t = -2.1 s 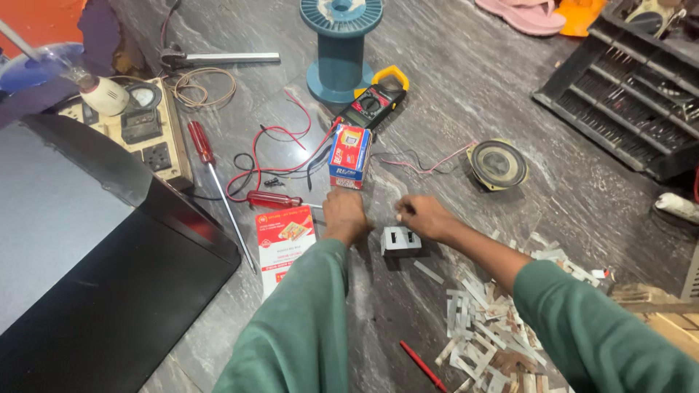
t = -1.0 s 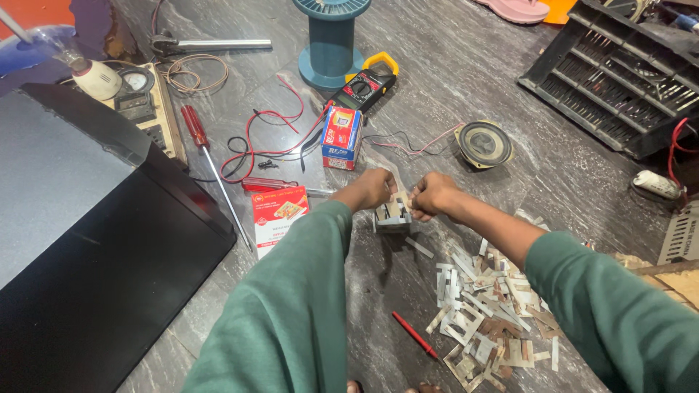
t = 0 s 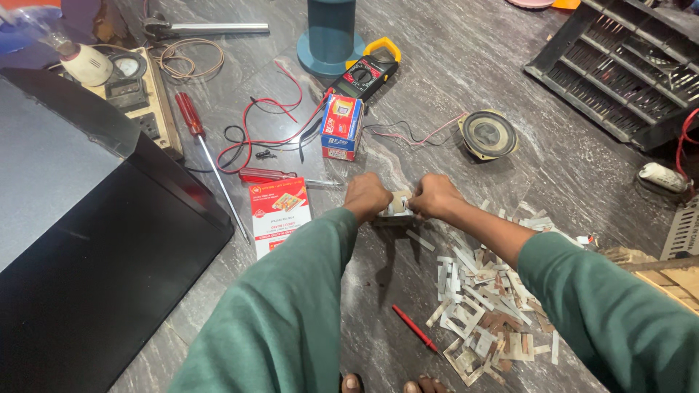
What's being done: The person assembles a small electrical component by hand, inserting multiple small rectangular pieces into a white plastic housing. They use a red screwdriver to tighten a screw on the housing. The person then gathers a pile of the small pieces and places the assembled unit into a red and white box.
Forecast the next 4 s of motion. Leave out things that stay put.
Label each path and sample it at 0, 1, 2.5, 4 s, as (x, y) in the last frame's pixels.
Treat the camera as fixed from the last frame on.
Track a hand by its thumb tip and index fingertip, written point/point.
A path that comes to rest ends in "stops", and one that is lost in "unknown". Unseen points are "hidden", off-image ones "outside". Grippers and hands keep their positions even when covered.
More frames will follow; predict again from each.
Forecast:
short red-handled screwdriver: (284, 176) (284, 176) (284, 176) (425, 179)
left hand: (388, 196)/(376, 191) (384, 197)/(381, 188) (358, 188)/(355, 177) (394, 184)/(379, 156)
right hand: (411, 204)/(418, 208) (406, 208)/(419, 208) (403, 180)/(415, 178) (427, 191)/(436, 173)

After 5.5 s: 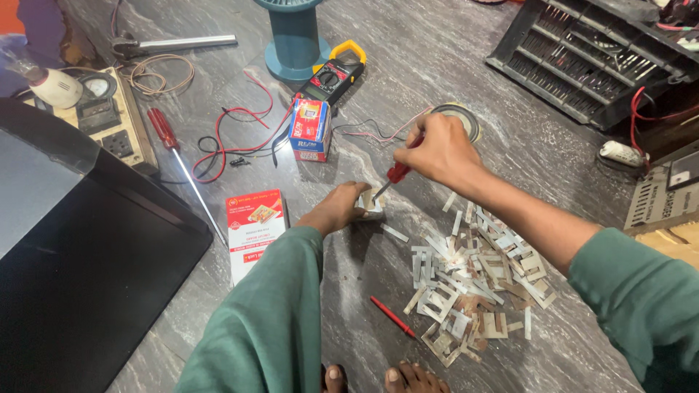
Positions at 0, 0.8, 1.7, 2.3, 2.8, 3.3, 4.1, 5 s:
short red-handled screwdriver: (400, 170) (410, 172) (383, 186) (383, 180) (400, 183) (365, 205) (362, 187) (410, 196)
left hand: (363, 215)/(369, 189) (363, 218)/(366, 193) (357, 219)/(361, 197) (356, 215)/(363, 202) (357, 215)/(364, 205) (359, 214)/(364, 204) (356, 213)/(358, 210) (356, 222)/(360, 204)
right hand: (401, 156)/(416, 152) (424, 146)/(439, 156) (388, 173)/(399, 165) (390, 160)/(402, 155) (420, 154)/(433, 159) (372, 201)/(382, 185) (363, 189)/(368, 175) (438, 216)/(433, 192)

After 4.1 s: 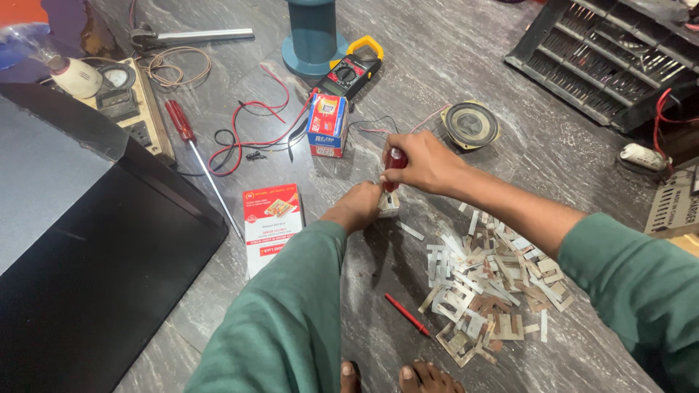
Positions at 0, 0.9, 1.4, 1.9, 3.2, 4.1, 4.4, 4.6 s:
short red-handled screwdriver: (394, 169) (439, 182) (430, 207) stops
beige metal lamination plate: (389, 201) (387, 205) (375, 209) (361, 214) stops
bunch of grey E-shaped laminations: hidden hidden hidden hidden (414, 260) (411, 247) (407, 242) (411, 237)
left hand: (373, 204)/(375, 201) (373, 213)/(377, 196) (383, 214)/(392, 167) (444, 266)/(450, 254) (412, 272)/(410, 246) (397, 247)/(397, 248) (392, 248)/(392, 241) (393, 242)/(394, 237)
right hand: (385, 177)/(390, 163) (459, 208)/(454, 184) (485, 212)/(475, 205) (498, 267)/(493, 260) (433, 288)/(429, 247) (443, 261)/(440, 254) (446, 240)/(434, 234) (431, 231)/(427, 234)

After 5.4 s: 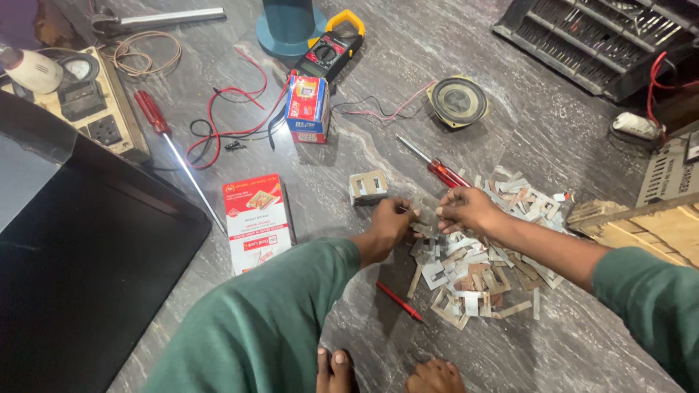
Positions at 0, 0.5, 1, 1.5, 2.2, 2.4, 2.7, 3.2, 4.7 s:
bunch of grey E-shaped laminations: (427, 219) (430, 221) (431, 219) (395, 188) (376, 186) (375, 186) (372, 187) (372, 189) (353, 192)
left hand: (418, 210)/(417, 211) (418, 210)/(424, 210) (420, 212)/(427, 212) (374, 180)/(383, 177) (366, 204)/(364, 179) (364, 202)/(364, 180) (363, 203)/(360, 182) (363, 202)/(358, 183) (403, 273)/(406, 260)
right hand: (438, 209)/(438, 206) (444, 211)/(445, 209) (441, 216)/(440, 199) (400, 203)/(387, 169) (390, 200)/(382, 174) (390, 201)/(382, 174) (388, 200)/(379, 176) (384, 203)/(381, 179) (481, 302)/(470, 275)

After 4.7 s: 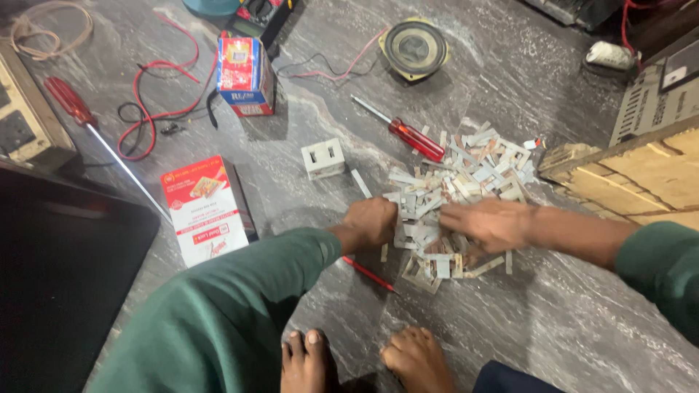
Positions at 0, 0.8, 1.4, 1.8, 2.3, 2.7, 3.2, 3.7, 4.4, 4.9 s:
bunch of rusty E-shaped laminations: hidden (410, 178) (411, 146) (401, 135) (397, 110) (392, 116) (389, 127) (396, 119) (384, 115) (379, 112)
left hand: (388, 234)/(390, 220) (396, 181)/(399, 167) (392, 131)/(393, 134) (392, 129)/(389, 120) (386, 127)/(380, 109) (372, 110)/(380, 106) (370, 114)/(380, 114) (372, 120)/(378, 115) (363, 117)/(363, 98) (363, 110)/(357, 94)
right hand: (468, 254)/(455, 227) (428, 184)/(431, 180) (432, 144)/(415, 138) (415, 126)/(404, 116) (422, 90)/(421, 86) (408, 108)/(404, 106) (403, 111)/(399, 105) (424, 100)/(423, 98) (401, 105)/(401, 96) (405, 73)/(412, 66)

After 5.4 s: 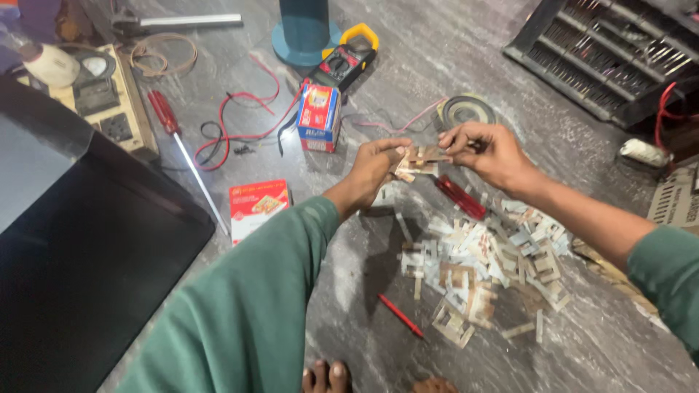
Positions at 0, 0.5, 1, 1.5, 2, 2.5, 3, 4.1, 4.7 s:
bunch of rusty E-shaped laminations: (421, 160) (413, 162) (409, 173) (418, 171) (420, 168) (414, 175) (410, 175) (382, 199) (385, 198)
left hand: (401, 151)/(410, 143) (401, 152)/(403, 148) (396, 161)/(399, 153) (399, 156)/(409, 155) (401, 164)/(410, 153) (401, 165)/(413, 160) (397, 161)/(408, 159) (370, 208)/(367, 194) (367, 208)/(360, 202)
right hand: (450, 161)/(452, 157) (435, 156)/(435, 133) (418, 188)/(415, 154) (425, 182)/(441, 163) (426, 184)/(435, 153) (418, 189)/(409, 160) (414, 190)/(407, 160) (386, 209)/(383, 189) (386, 215)/(392, 165)

